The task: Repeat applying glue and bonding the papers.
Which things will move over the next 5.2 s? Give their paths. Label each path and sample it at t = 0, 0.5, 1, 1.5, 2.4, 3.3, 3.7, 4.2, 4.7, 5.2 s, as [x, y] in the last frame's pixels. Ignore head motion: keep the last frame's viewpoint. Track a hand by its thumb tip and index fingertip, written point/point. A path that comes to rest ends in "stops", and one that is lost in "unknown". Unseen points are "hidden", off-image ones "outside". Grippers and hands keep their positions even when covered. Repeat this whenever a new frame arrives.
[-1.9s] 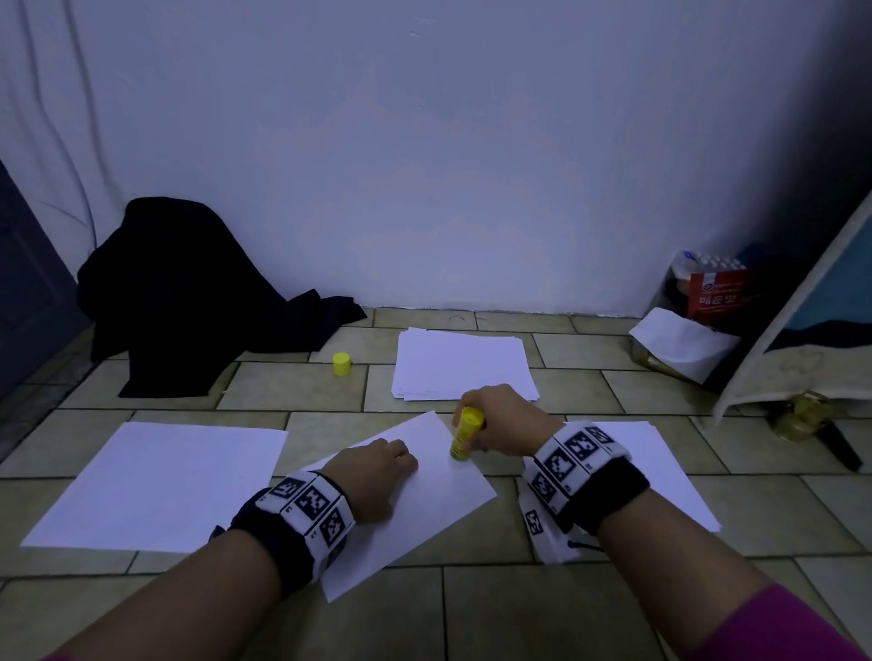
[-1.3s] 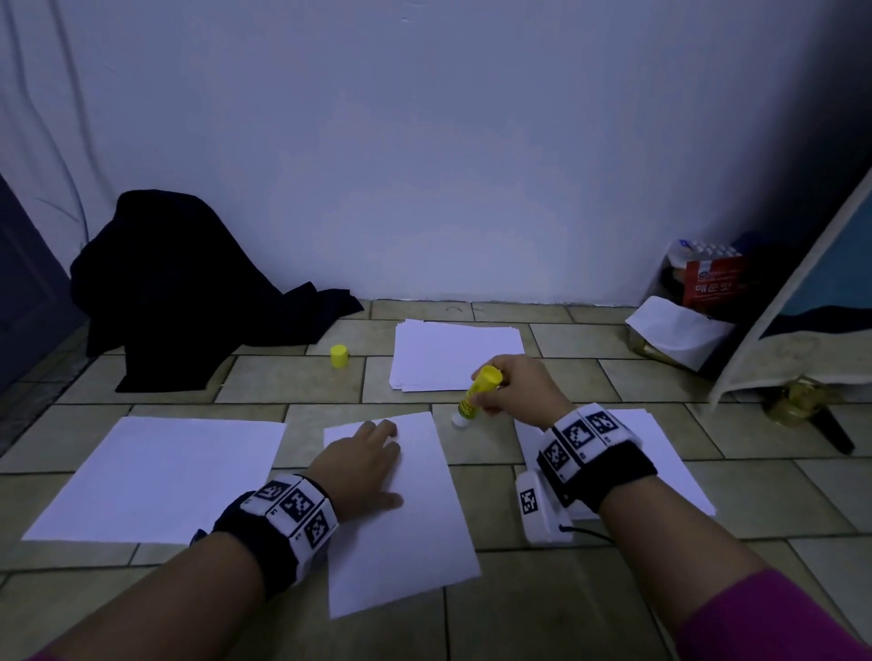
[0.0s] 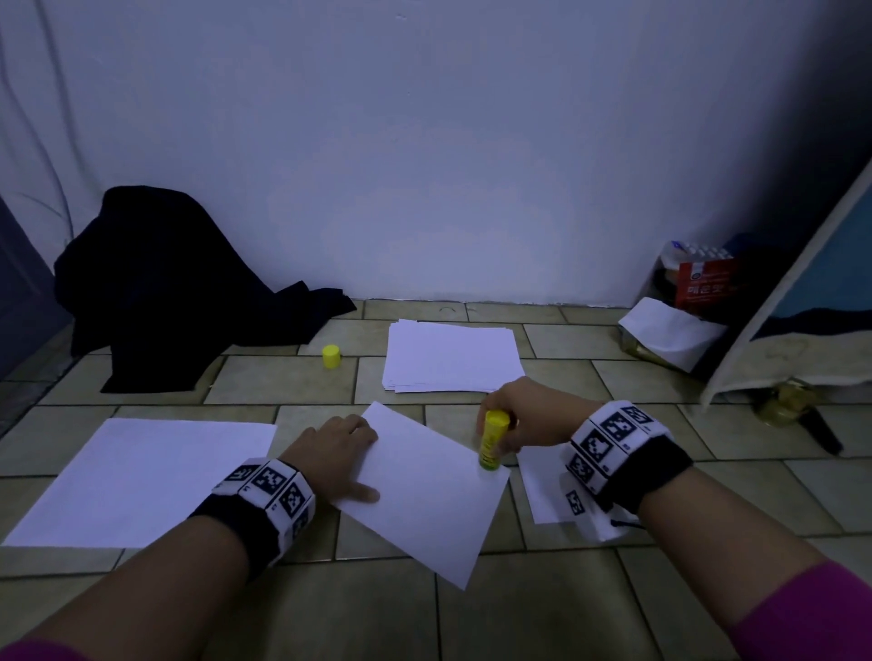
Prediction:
yellow glue stick: [492, 440] [498, 337] [372, 364] [337, 365] stops
white paper sheet: [416, 488] [402, 483] [396, 459] stops
white paper sheet: [559, 484] [559, 484] [559, 484] [559, 484] [596, 452] [560, 352] [448, 434] [440, 443] [439, 455] [443, 457]
left hand: [383, 488]/[379, 428] [373, 482]/[367, 441] [368, 495]/[351, 427] [369, 493]/[351, 427] [381, 510]/[352, 427] [357, 506]/[350, 426] [355, 509]/[350, 428] stops
right hand: [493, 448]/[482, 431] [500, 329]/[495, 336] [371, 378]/[378, 359] [341, 376]/[349, 353] [538, 519]/[561, 430] [566, 402]/[571, 347] [407, 465]/[422, 402] [374, 459]/[391, 416] [362, 458]/[381, 415] [380, 456]/[396, 430]

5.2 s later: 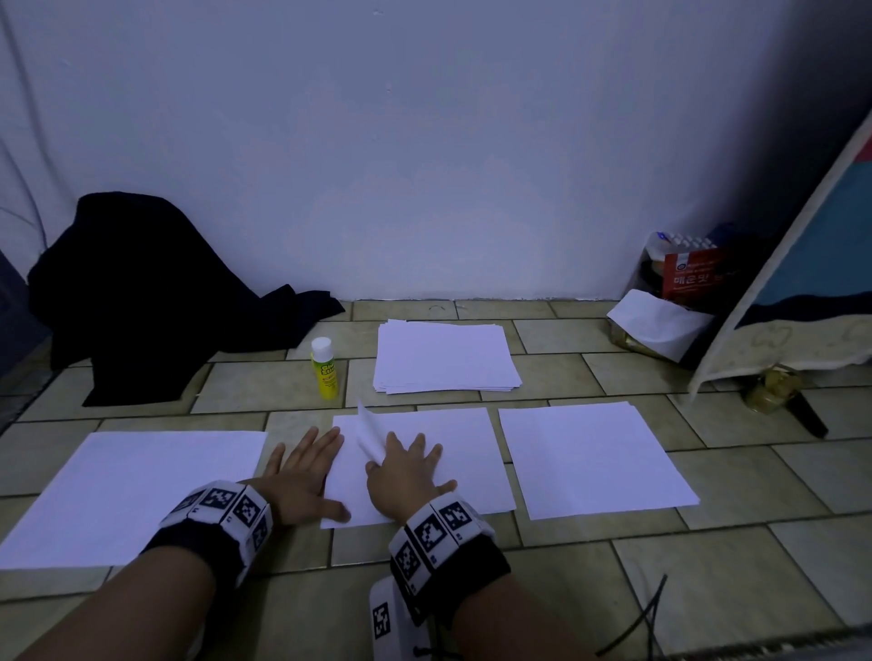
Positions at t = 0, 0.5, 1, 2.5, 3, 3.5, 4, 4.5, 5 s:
white paper sheet: [433, 461] [430, 460] [429, 460] [423, 459] [423, 460] [415, 462] [414, 465] [416, 461] [403, 466]
left hand: [354, 518]/[342, 433] [350, 516]/[341, 434] [349, 516]/[340, 433] [352, 513]/[339, 430] [351, 515]/[336, 428] [325, 519]/[321, 413] [344, 476]/[342, 430] [344, 513]/[333, 426] [344, 515]/[333, 425]
right hand: [373, 459]/[388, 432] [364, 452]/[382, 426] [361, 455]/[379, 426] [357, 460]/[368, 458] [355, 461]/[371, 455] [356, 469]/[360, 454] [365, 495]/[355, 451] [328, 493]/[340, 427] [418, 492]/[465, 405]

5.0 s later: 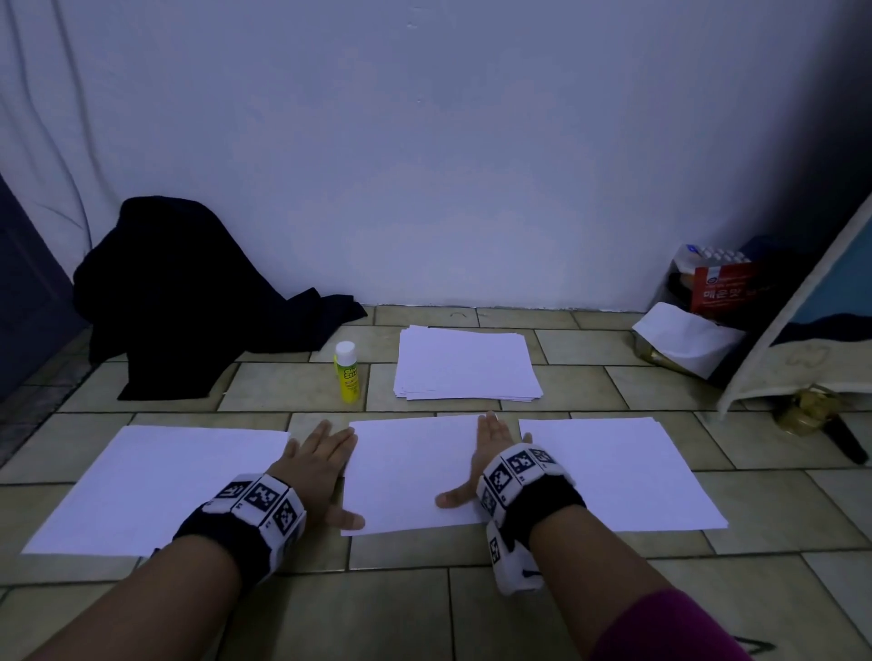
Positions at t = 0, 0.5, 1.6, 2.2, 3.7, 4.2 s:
white paper sheet: [422, 473] [402, 502] [411, 514] [415, 492] [411, 526] [421, 522]
left hand: [362, 518]/[354, 428] [393, 482]/[388, 441] [373, 534]/[355, 437] [369, 506]/[357, 456] [391, 515]/[386, 472] [389, 520]/[366, 436]
right hand: [436, 499]/[485, 413] [430, 497]/[446, 451] [403, 475]/[424, 413] [379, 487]/[378, 453] [386, 491]/[397, 445] [414, 488]/[438, 425]

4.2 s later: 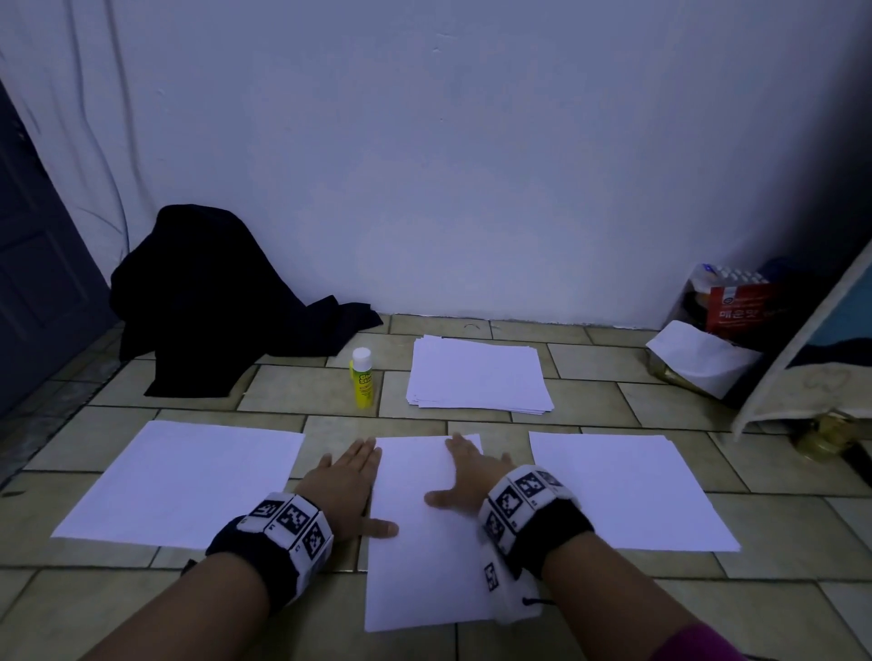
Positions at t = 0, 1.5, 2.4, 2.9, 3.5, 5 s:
white paper sheet: [429, 529] [434, 490] [440, 476] [488, 382] [476, 369] [475, 375]
left hand: [398, 525]/[378, 441] [366, 545]/[379, 450] [379, 538]/[372, 440] [392, 524]/[374, 438] unknown
right hand: [423, 495]/[449, 434] [500, 538]/[495, 427] [491, 495]/[481, 467] [545, 404]/[534, 376] [526, 389]/[519, 372] [515, 565]/[538, 450]

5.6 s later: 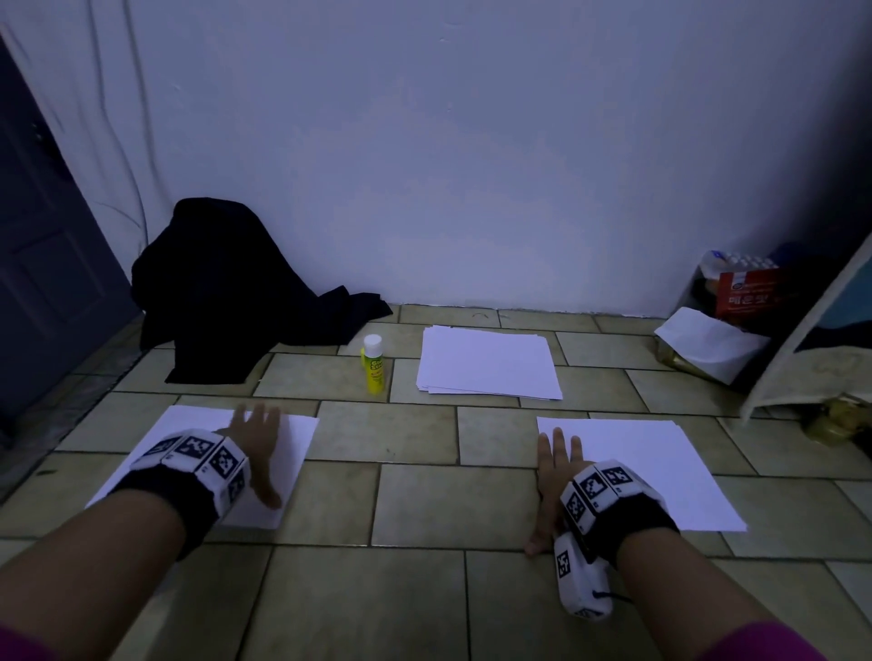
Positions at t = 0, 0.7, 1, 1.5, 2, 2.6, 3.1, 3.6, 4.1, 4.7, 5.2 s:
yellow glue stick: [373, 365] [373, 365] [373, 365] [373, 365] [373, 365] [372, 366] [463, 378] [456, 388] [492, 439] [479, 389] [423, 384]
white paper sheet: [218, 461] [251, 450] [257, 391] [381, 468] [417, 474] [413, 477] [415, 476] [418, 480] [419, 481] [408, 504] [430, 490]
left hand: [294, 494]/[268, 397] [246, 455]/[248, 441] [239, 413]/[237, 387] [448, 501]/[416, 453] [403, 498]/[433, 452] [409, 506]/[420, 453] [425, 508]/[422, 448] [420, 490]/[424, 442] [405, 478]/[427, 441] [427, 500]/[411, 446] [433, 499]/[407, 445]
right hand: [523, 549]/[547, 432] [525, 550]/[547, 434] [526, 550]/[546, 433] [529, 530]/[542, 428] [495, 415]/[515, 394] [371, 363]/[380, 356] [452, 390]/[459, 364] [451, 405]/[452, 380] [489, 458]/[487, 431] [473, 390]/[483, 379] [422, 391]/[426, 372]

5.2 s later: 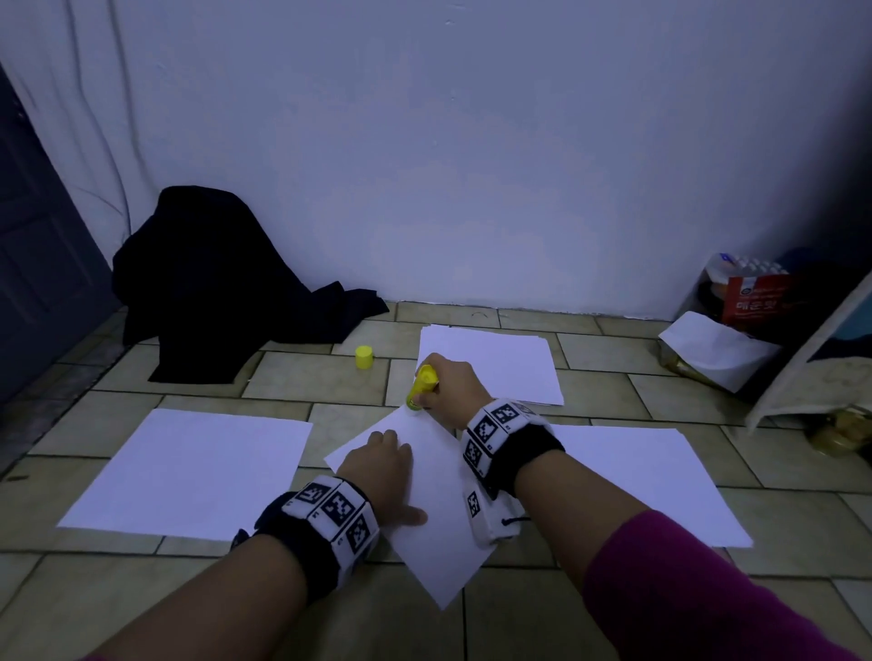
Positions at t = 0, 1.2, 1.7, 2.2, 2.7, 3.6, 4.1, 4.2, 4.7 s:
yellow glue stick: [421, 388] [504, 408] [463, 410] [509, 457] [472, 401] [474, 428] [544, 440] [537, 407] [423, 372]
white paper sheet: [426, 500] [415, 502] [417, 505] [412, 512] [423, 522] [441, 497] [446, 497] [446, 487] [438, 483]
left hand: [429, 510]/[402, 452] [428, 510]/[426, 453] [418, 518]/[438, 454] [404, 486]/[444, 457] [421, 487]/[415, 457] [395, 478]/[405, 439] [397, 488]/[404, 438] [392, 479]/[403, 438] [374, 490]/[381, 433]
right hand: [420, 396]/[424, 375] [500, 410]/[503, 393] [462, 420]/[461, 394] [506, 467]/[503, 442] [466, 402]/[472, 386] [467, 437]/[469, 415] [538, 445]/[539, 426] [536, 410]/[544, 397] [423, 381]/[417, 374]

